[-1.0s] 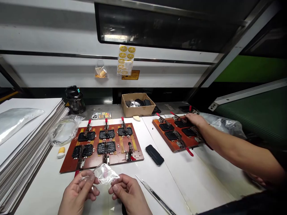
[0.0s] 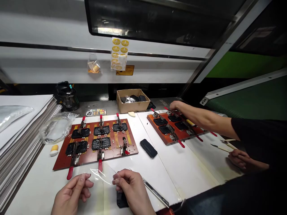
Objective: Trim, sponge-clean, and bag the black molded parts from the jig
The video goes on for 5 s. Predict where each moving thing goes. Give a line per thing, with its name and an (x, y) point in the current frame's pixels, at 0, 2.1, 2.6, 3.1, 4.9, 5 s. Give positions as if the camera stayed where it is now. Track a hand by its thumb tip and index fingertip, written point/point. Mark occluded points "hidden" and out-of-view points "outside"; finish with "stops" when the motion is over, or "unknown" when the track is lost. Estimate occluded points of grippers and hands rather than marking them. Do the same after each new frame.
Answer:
clear plastic bag: (101, 177) (113, 180) (118, 172) (111, 181) (94, 198) (93, 195)
black molded part: (122, 199) (122, 199) (122, 199) (122, 199) (123, 188) (122, 191)
right hand: (115, 179)/(113, 179) (124, 174)/(125, 178) (122, 178)/(127, 186) (120, 177)/(122, 182) (123, 199)/(117, 171) (127, 203)/(122, 170)

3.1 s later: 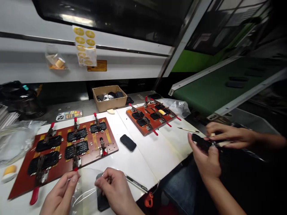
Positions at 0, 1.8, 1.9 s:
clear plastic bag: (85, 188) (67, 214) (65, 211)
black molded part: (103, 198) (101, 190) (101, 194)
left hand: (79, 177)/(77, 175) (64, 213)/outside (74, 204)/outside
right hand: (96, 180)/(98, 185) (102, 202)/(94, 175) (107, 203)/(101, 171)

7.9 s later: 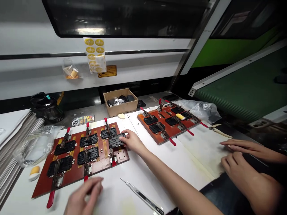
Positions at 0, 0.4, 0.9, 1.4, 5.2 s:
black molded part: (117, 141) (110, 145) stops
black molded part: (88, 155) (88, 155) (88, 155) (88, 155) outside
left hand: (101, 174)/(103, 170) (108, 148)/(110, 141) (106, 150)/(109, 142) (81, 158)/(85, 149) outside/(81, 214)
right hand: (121, 137)/(122, 133) (114, 143)/(119, 137) (114, 167)/(117, 181) (101, 189)/(110, 195) unknown

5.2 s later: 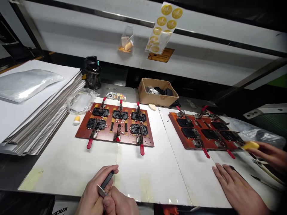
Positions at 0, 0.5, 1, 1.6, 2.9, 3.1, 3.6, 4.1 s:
black molded part: (107, 180) (107, 182) (108, 184) (107, 191) (109, 183) stops
metal utility knife: hidden (101, 196) (101, 198) (128, 175) (103, 194) (104, 193) (118, 181) (141, 164)
left hand: (112, 177)/(117, 167) (114, 178)/(118, 168) (114, 180)/(119, 172) (114, 184)/(118, 175) (113, 182)/(120, 170) (112, 183)/(121, 172) (111, 179)/(120, 171) (114, 176)/(120, 169)

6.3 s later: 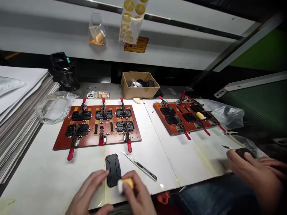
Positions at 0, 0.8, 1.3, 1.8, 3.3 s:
yellow and white sponge: (126, 185) (118, 173) (131, 193) (119, 180) (123, 184)
right hand: (122, 183)/(121, 183) (125, 177)/(116, 168) (134, 191)/(125, 187) (122, 180)/(115, 171) (120, 185)/(119, 177)

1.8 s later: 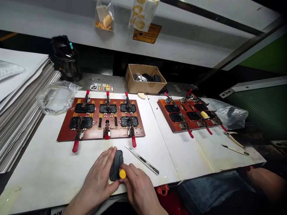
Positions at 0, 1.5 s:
right hand: (126, 174)/(118, 165) (124, 179)/(123, 171)

